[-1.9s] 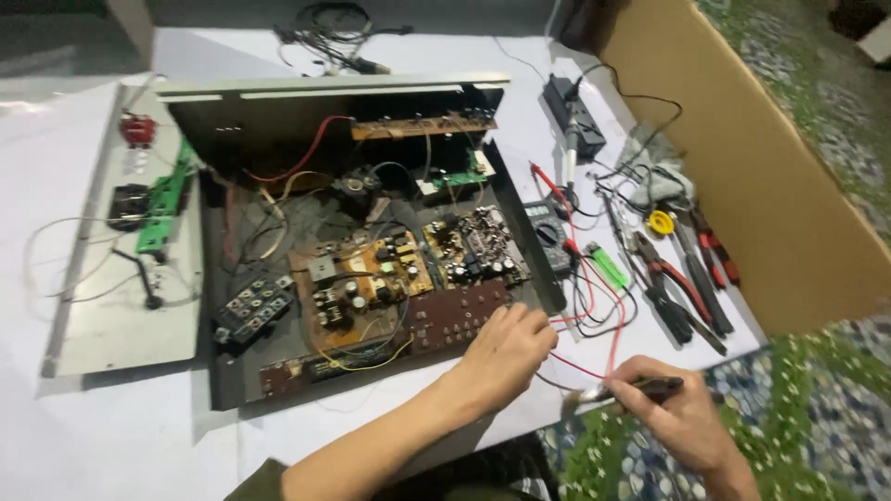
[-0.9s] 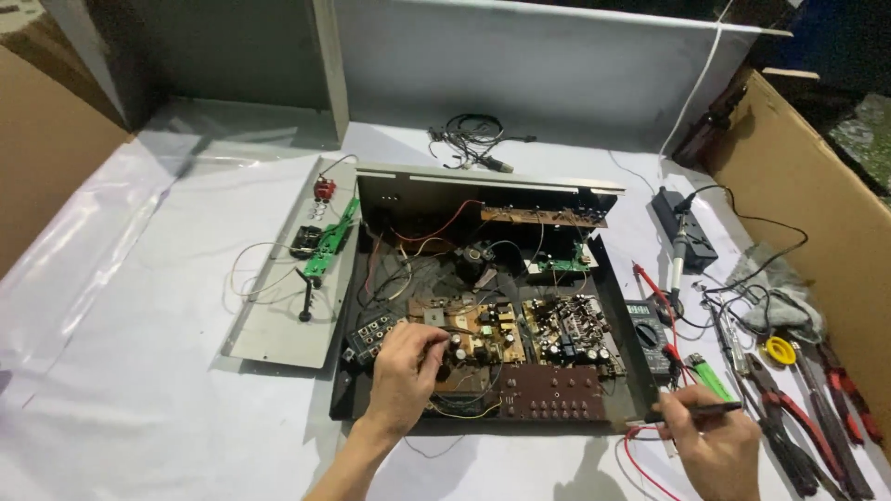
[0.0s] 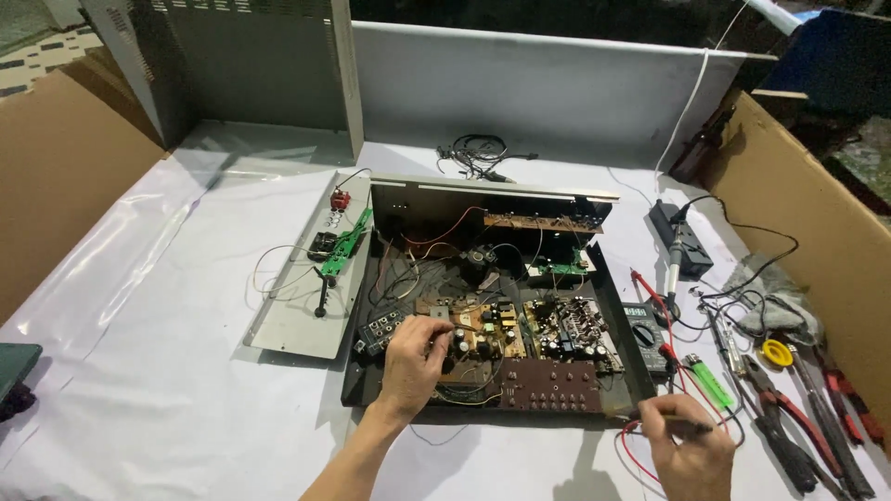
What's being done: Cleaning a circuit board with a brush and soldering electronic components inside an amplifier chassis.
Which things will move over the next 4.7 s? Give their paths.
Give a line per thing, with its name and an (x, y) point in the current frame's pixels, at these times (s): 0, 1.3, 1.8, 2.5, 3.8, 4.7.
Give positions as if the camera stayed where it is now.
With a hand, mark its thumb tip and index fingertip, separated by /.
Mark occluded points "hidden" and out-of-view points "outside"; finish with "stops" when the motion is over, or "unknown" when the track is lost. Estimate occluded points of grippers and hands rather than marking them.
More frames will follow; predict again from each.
small black-handled paintbrush: (660, 419) (619, 305) (628, 306) (602, 342) (611, 362) (753, 306)
left hand: (448, 335)/(452, 329) (515, 415)/(519, 353) (513, 410)/(517, 352) (523, 406)/(522, 350) (530, 415)/(519, 357) (528, 383)/(521, 347)
right hand: (649, 407)/(646, 412) (612, 293)/(604, 311) (620, 289)/(608, 313) (566, 348)/(557, 327) (576, 377)/(576, 367) (728, 270)/(749, 307)

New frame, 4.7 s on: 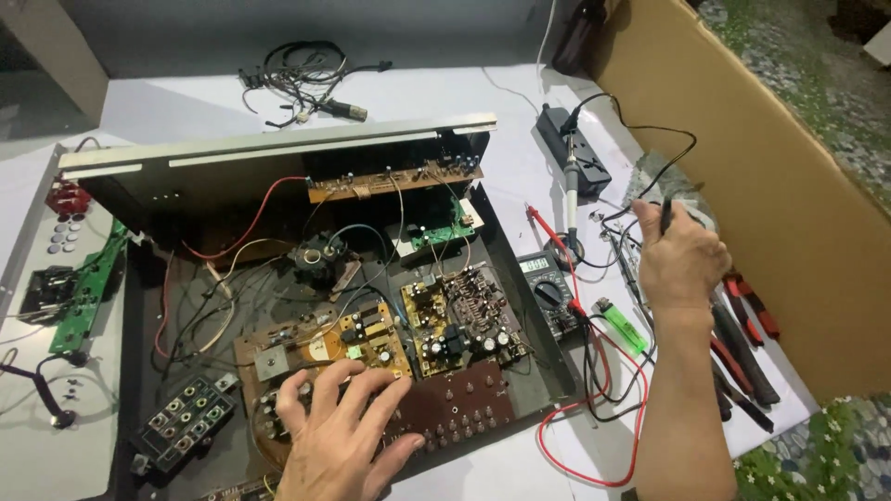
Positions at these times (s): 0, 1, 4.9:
left hand: (419, 432)/(401, 384) (401, 420)/(388, 374) (284, 366)/(263, 342)
right hand: (638, 201)/(661, 237) (660, 221)/(669, 242) unknown

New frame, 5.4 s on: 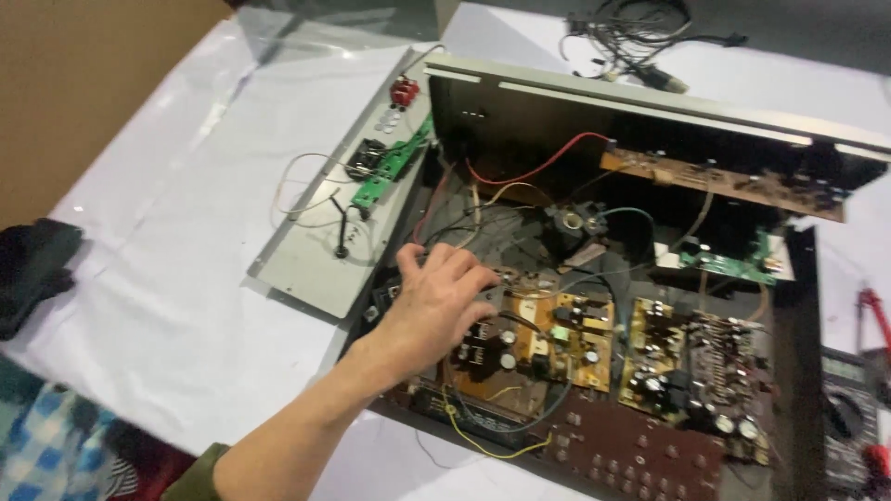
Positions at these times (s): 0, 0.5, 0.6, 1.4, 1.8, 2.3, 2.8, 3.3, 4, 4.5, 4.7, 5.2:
left hand: (490, 310)/(492, 283) (487, 319)/(498, 292) (489, 322)/(496, 295) (488, 320)/(499, 292) (487, 318)/(498, 291) (482, 321)/(497, 293) (483, 321)/(496, 293) (484, 321)/(497, 293) (485, 322)/(495, 294) (489, 325)/(504, 284) (554, 361)/(574, 297) (695, 416)/(700, 411)

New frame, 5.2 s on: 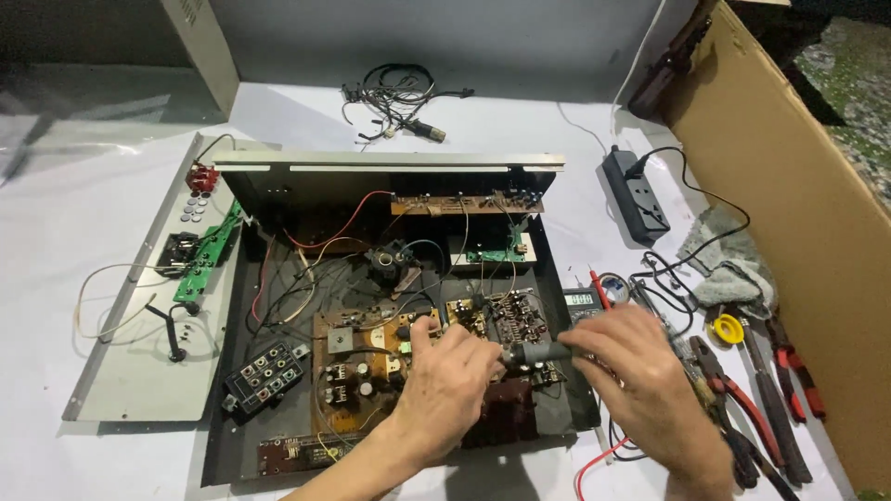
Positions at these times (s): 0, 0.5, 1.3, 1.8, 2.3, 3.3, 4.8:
white and grey soldering iron: (564, 349) (589, 303) (681, 292) (668, 294) (671, 293) (652, 294) (658, 298)
left hand: (494, 360)/(496, 355) (521, 331)/(518, 323) (529, 328)/(529, 325) (538, 332)/(534, 326) (524, 324)/(525, 322) (519, 318)/(514, 317) (531, 349)/(540, 350)
right hand: (576, 361)/(569, 339) (568, 306)/(554, 301) (659, 282)/(627, 296) (643, 282)/(620, 301) (641, 282)/(620, 299) (626, 283)/(607, 297) (631, 291)/(614, 306)

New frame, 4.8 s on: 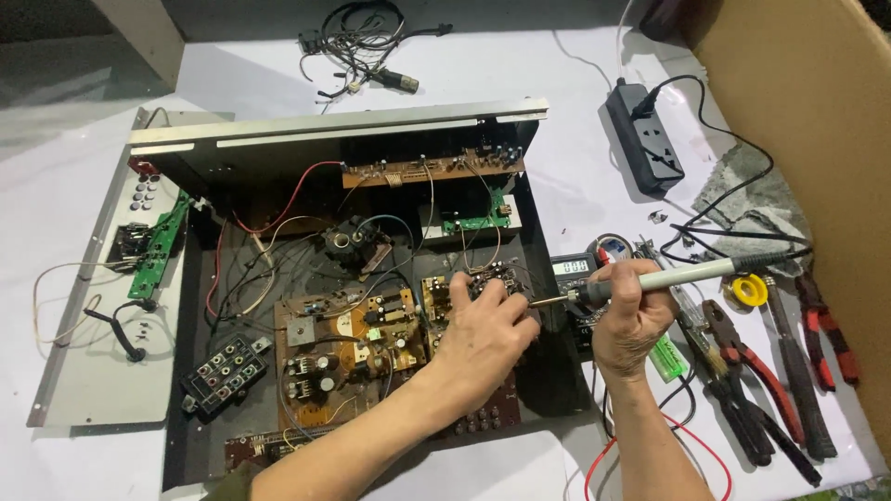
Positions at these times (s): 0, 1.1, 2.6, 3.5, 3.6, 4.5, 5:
white and grey soldering iron: (645, 283) (656, 277) (627, 291) (615, 287) (621, 288) (620, 292) (611, 301)
left hand: (511, 333)/(520, 334) (544, 325)/(537, 333) (478, 330)/(491, 334) (468, 343)/(495, 336) (471, 340)/(495, 337) (469, 344)/(494, 337) (482, 342)/(496, 330)
right hand: (623, 265)/(603, 282) (639, 254)/(614, 266) (598, 279)/(585, 289) (584, 276)/(581, 293) (588, 276)/(584, 293) (580, 281)/(574, 299) (570, 288)/(570, 304)

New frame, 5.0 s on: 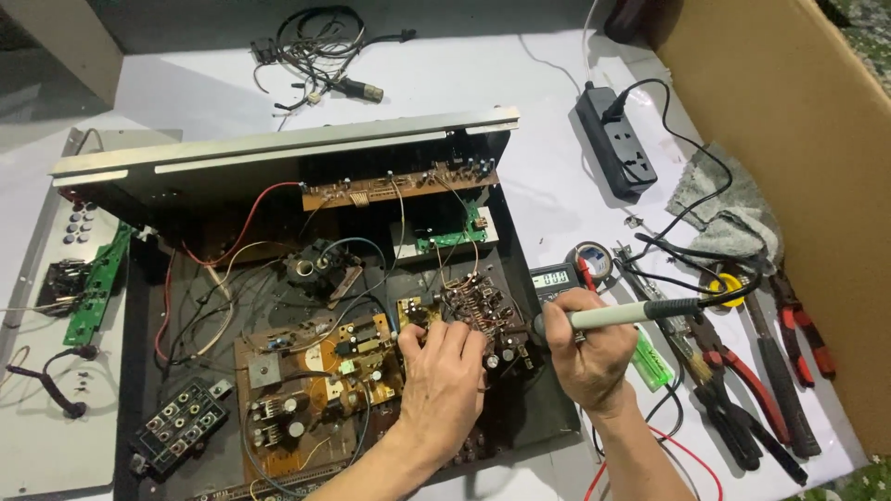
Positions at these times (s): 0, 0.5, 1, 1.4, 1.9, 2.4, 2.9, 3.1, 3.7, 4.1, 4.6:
white and grey soldering iron: (596, 317) (592, 324) (598, 330) (595, 332) (590, 336) (591, 340) (582, 345) stops
right hand: (553, 306)/(554, 322) (548, 309)/(550, 324) (550, 314)/(552, 327) (544, 316)/(546, 330) (539, 318)/(544, 332) (540, 320)/(545, 337) stops

